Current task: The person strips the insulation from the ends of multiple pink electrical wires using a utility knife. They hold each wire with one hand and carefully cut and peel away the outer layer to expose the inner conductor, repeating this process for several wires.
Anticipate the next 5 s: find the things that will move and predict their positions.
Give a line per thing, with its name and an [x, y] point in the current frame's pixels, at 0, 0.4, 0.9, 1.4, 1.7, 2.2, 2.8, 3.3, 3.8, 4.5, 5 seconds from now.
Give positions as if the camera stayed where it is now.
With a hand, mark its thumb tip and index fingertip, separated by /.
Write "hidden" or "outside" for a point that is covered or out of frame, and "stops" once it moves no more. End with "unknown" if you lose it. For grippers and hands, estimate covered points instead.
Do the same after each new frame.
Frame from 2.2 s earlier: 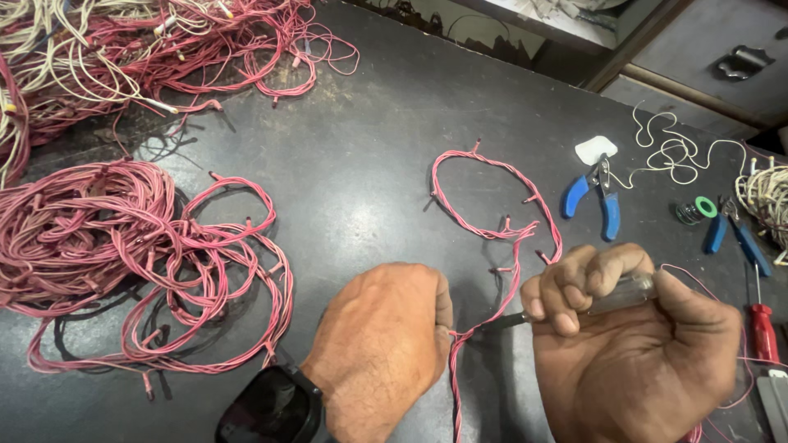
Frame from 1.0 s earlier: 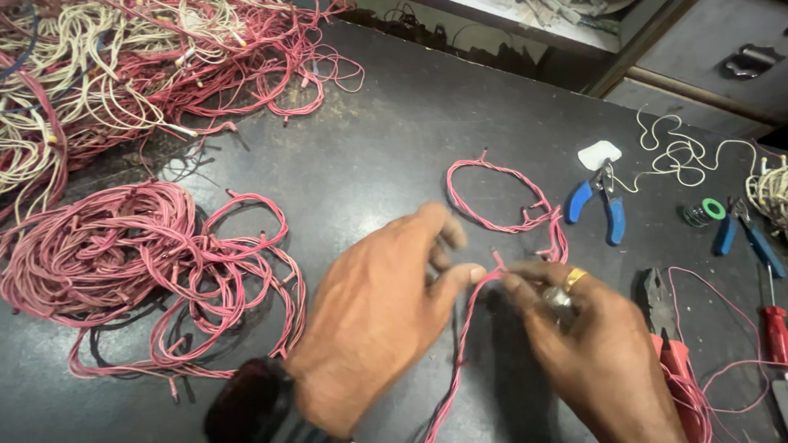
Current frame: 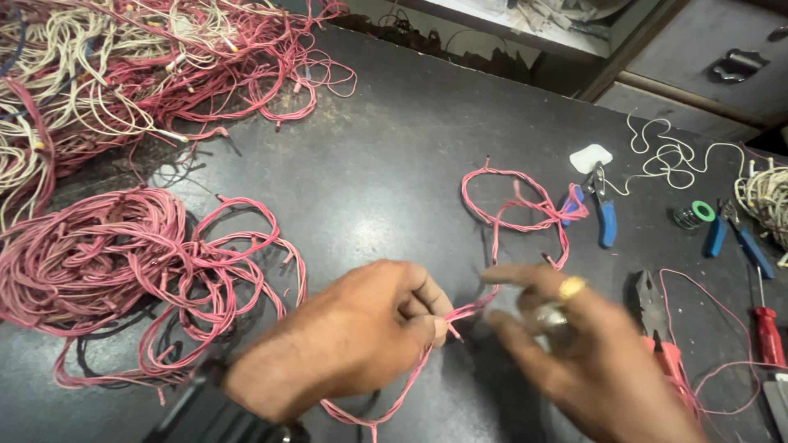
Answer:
pink twisted wire string: [453, 316] [456, 325] [453, 328] [447, 365] [449, 362] [442, 354] stops
clear-handled pen-shaped tool with black tip: [547, 319] [513, 335] [514, 339] [538, 327] [627, 314] [564, 324] [561, 324] [558, 324] [556, 323] [552, 327] [564, 325]
left hand: [436, 330]/[429, 323] [461, 364]/[464, 301] [437, 319]/[416, 314] [420, 358]/[414, 348] [425, 353]/[413, 343] [425, 330]/[412, 331] [419, 331]/[408, 335] [420, 329]/[409, 335] [420, 336]/[409, 339] stops
right hand: [489, 334]/[487, 279] [480, 345]/[469, 324] [460, 350]/[461, 327] [505, 338]/[500, 311] [725, 288]/[644, 310] [661, 312]/[606, 334] [653, 309]/[593, 327] [650, 305]/[587, 325] [648, 305]/[585, 325] [643, 309]/[574, 334] [673, 313]/[599, 342]

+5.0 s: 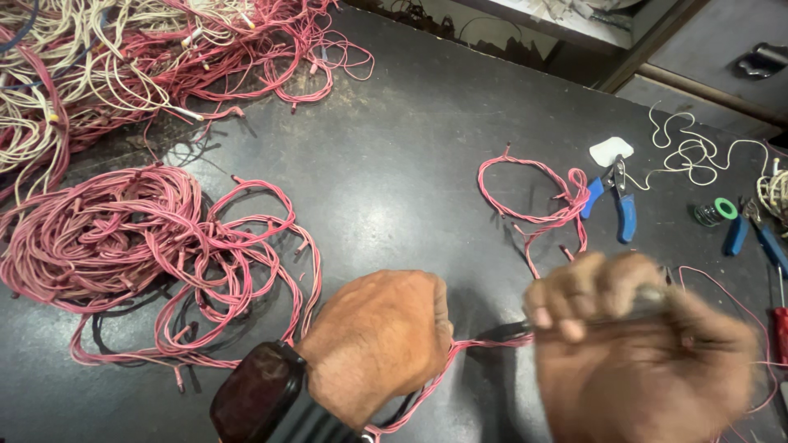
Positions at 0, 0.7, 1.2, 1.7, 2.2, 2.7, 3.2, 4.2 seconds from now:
pink twisted wire string: [458, 346] [487, 308] [470, 341] [409, 313] [430, 307] [452, 350] stops
clear-handled pen-shaped tool with black tip: [589, 317] [577, 307] [617, 297] [663, 290] [487, 336] [530, 339] [624, 308] [581, 314]
left hand: [440, 326]/[429, 324] [460, 268]/[451, 265] [376, 358]/[376, 291] [367, 299]/[371, 294] [431, 323]/[414, 301] [440, 329]/[431, 327] [423, 320]/[424, 319] [447, 318]/[425, 312]
right hand: [705, 308]/[626, 335] [527, 310]/[521, 294] [557, 288]/[556, 279] [567, 273]/[570, 249] [453, 340]/[443, 312] [489, 347]/[487, 323] [727, 300]/[661, 322] [689, 296]/[612, 320]

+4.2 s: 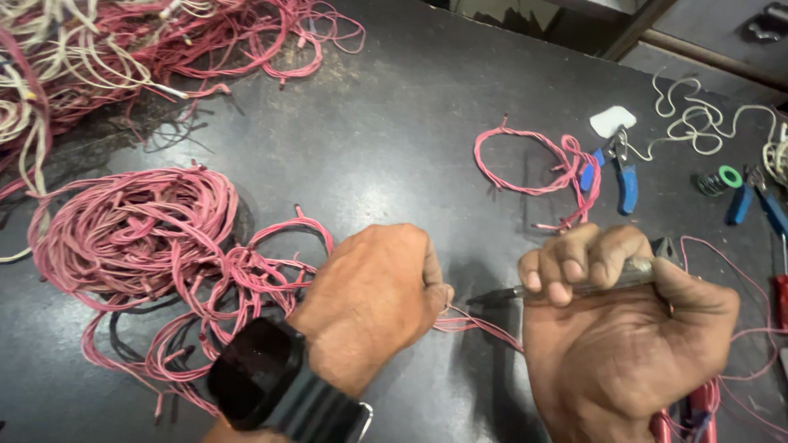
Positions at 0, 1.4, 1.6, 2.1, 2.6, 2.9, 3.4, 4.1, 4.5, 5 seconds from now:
clear-handled pen-shaped tool with black tip: [579, 284] [575, 283] [596, 285] [585, 283] [578, 284] stops
right hand: [690, 262]/[610, 289] [681, 263]/[606, 291] [685, 264]/[605, 285] [690, 268]/[610, 294] [684, 264]/[604, 288] [682, 269]/[601, 290] [684, 267]/[603, 289] [685, 267]/[598, 288] [679, 262]/[590, 281] [685, 266]/[602, 280]

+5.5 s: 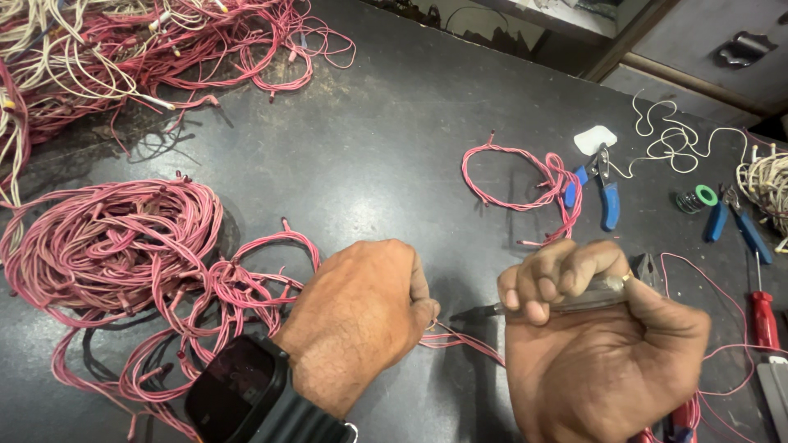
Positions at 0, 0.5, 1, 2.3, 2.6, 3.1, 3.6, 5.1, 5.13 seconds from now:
right hand: [659, 289]/[578, 300] [663, 287]/[582, 302] [663, 286]/[579, 300] [651, 292]/[559, 295] [650, 292]/[557, 295] [670, 287]/[584, 300] [663, 290]/[573, 303] stops

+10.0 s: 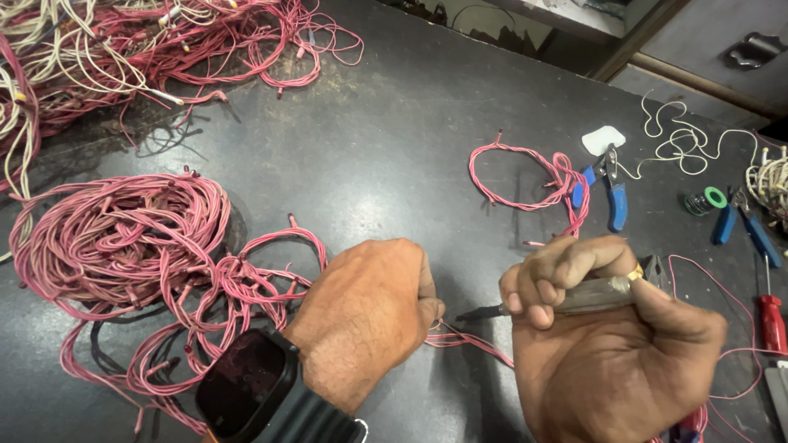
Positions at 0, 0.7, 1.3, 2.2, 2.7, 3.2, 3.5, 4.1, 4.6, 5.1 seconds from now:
right hand: [665, 290]/[570, 292] [668, 295]/[573, 294] [673, 292]/[577, 296] [665, 296]/[568, 292] [675, 295]/[575, 300] [668, 303]/[571, 309] [673, 299]/[569, 300] [667, 301]/[563, 292] [662, 301]/[561, 292] [676, 297]/[572, 296]

